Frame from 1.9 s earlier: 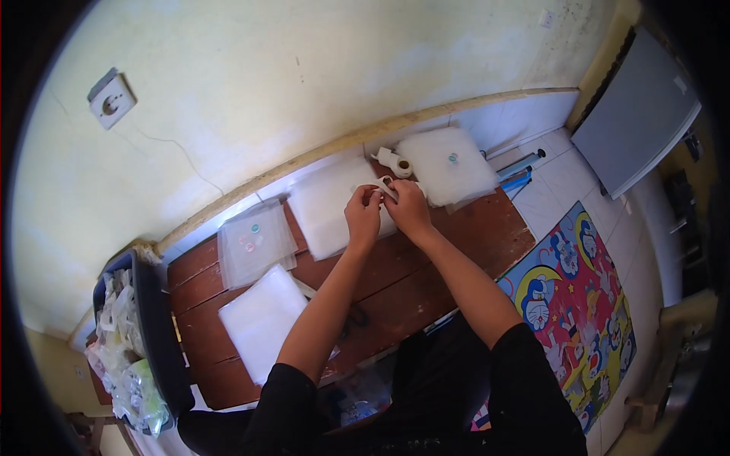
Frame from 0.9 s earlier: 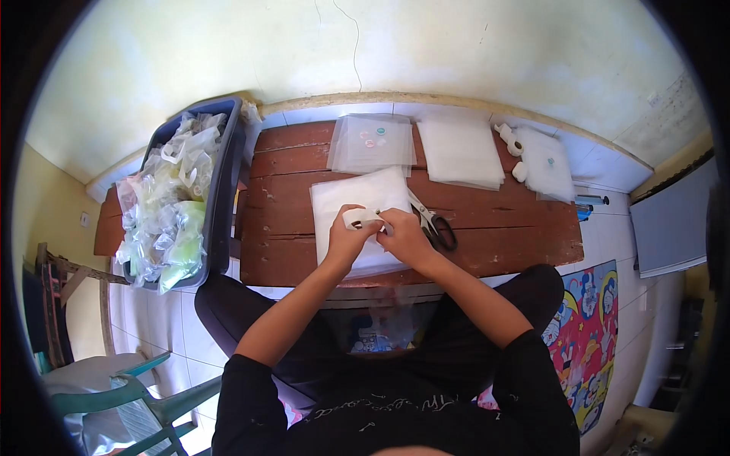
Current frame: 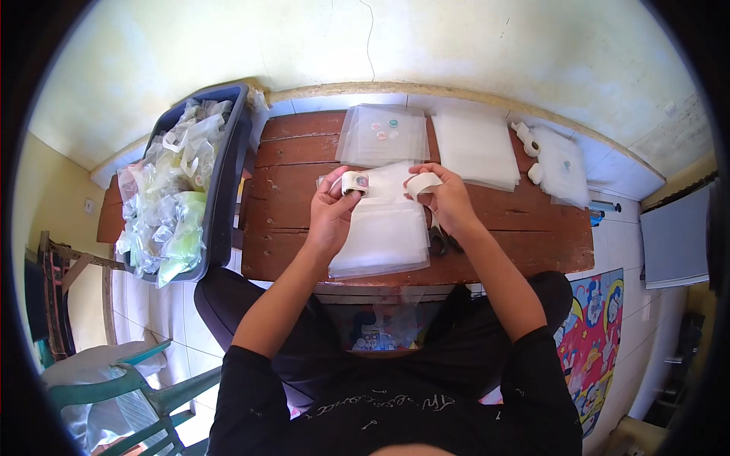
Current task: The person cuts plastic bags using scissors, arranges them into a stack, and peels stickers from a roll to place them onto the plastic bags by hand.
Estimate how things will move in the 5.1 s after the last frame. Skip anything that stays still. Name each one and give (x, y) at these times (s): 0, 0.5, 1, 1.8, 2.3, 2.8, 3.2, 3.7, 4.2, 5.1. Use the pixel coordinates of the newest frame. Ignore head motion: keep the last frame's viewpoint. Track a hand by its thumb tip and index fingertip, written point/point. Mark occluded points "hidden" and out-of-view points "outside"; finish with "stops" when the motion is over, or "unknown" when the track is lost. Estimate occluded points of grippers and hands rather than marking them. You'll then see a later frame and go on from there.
white sticker roll with loose backing strip: (355, 182) (371, 190) (378, 201) (391, 196) (385, 193) stops
round purple sticker: (362, 181) (378, 189) (386, 202) (396, 193) (388, 188) (390, 197) hidden hidden hidden hidden
left hand: (356, 193)/(347, 168) (374, 200)/(366, 176) (385, 208)/(375, 186) (391, 207)/(392, 199) (386, 203)/(389, 199) (384, 210)/(389, 207) stops
right hand: (421, 179)/(412, 170) (392, 209)/(391, 179) (390, 217)/(384, 189) (407, 207)/(402, 184) (395, 207)/(394, 183) (394, 210)/(394, 193) (393, 212)/(390, 198) (394, 213)/(394, 199) (394, 208)/(396, 199) (394, 208)/(401, 204)

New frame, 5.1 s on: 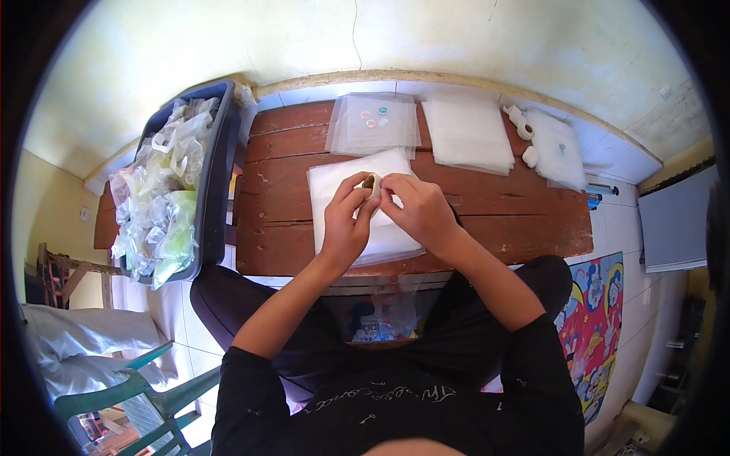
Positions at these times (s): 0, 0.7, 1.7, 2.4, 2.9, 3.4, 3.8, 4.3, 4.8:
round purple sticker: hidden (376, 176) (379, 193) (385, 189) (371, 177) hidden hidden hidden (378, 179)
left hand: (378, 198)/(375, 196) (376, 196)/(370, 188) (379, 198)/(370, 173) (380, 194)/(390, 190) (369, 187)/(374, 180) (371, 189)/(375, 185) (375, 193)/(378, 191) (378, 195)/(380, 189) (372, 186)/(374, 178)
right hand: (384, 195)/(390, 191) (380, 185)/(384, 164) (385, 192)/(386, 174) (395, 182)/(398, 174) (384, 192)/(377, 178) (384, 193)/(381, 179) (388, 192)/(385, 182) (392, 190)/(388, 182) (393, 180)/(390, 171)

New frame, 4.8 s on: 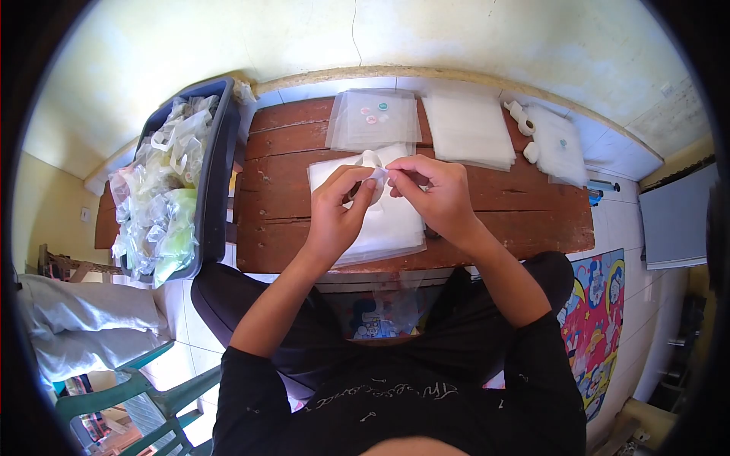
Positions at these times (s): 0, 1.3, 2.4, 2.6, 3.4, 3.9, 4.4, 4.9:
white sticker roll with loose backing strip: (373, 182) (312, 132) (285, 188) (285, 187) (277, 195) stops
round purple sticker: (379, 174) (387, 168) (364, 208) (365, 207) (365, 205) (366, 203) (370, 203) (379, 193)
left hand: (373, 182)/(375, 174) (301, 146)/(307, 138) (284, 189)/(284, 173) (285, 195)/(280, 176) (358, 223)/(361, 209) (368, 225)/(369, 210) (368, 216)/(367, 211) (350, 192)/(342, 183)
right hand: (393, 176)/(390, 166) (394, 170)/(393, 159) (364, 207)/(365, 200) (364, 207)/(364, 201) (367, 211)/(365, 202) (398, 203)/(412, 173) (403, 193)/(409, 176) (410, 165)/(411, 171)

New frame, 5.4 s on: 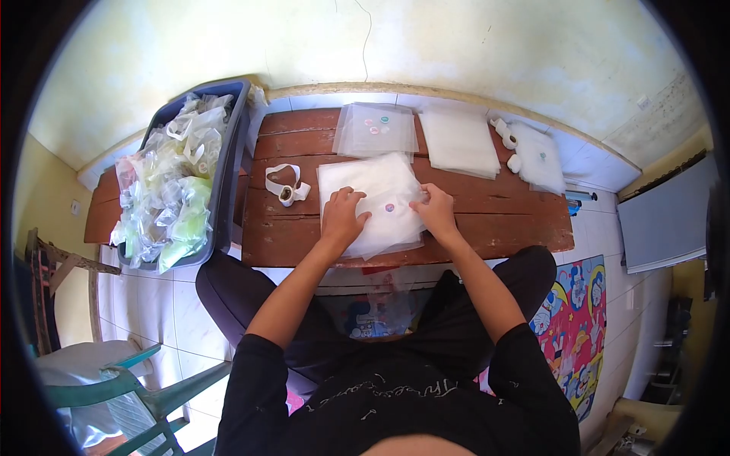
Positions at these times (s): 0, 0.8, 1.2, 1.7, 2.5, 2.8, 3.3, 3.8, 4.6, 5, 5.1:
white sticker roll with loose backing strip: (287, 193) (287, 193) (287, 193) (287, 193) (286, 192) (292, 193) (304, 184) (339, 187) (368, 217) (370, 216) (366, 211)
round purple sticker: (390, 207) (436, 128) (394, 111) (390, 125) stops
clear plastic bag: (378, 205) (405, 140) (384, 116) (382, 127) stops
left hand: (367, 214)/(362, 196) (349, 161)/(360, 169) (355, 128)/(349, 118) (352, 130)/(341, 119) (296, 196)/(283, 177) (295, 203)/(286, 185) (297, 173)/(294, 157) (339, 186)/(345, 183) (375, 212)/(377, 207) (378, 212)/(381, 211) (376, 204)/(378, 205)
right hand: (415, 197)/(420, 191) (444, 133)/(431, 128) (429, 114)/(424, 113) (419, 134)/(421, 127) (332, 182)/(331, 177) (305, 197)/(301, 187) (317, 190)/(316, 185) (384, 204)/(380, 192) (388, 208)/(385, 200) stops

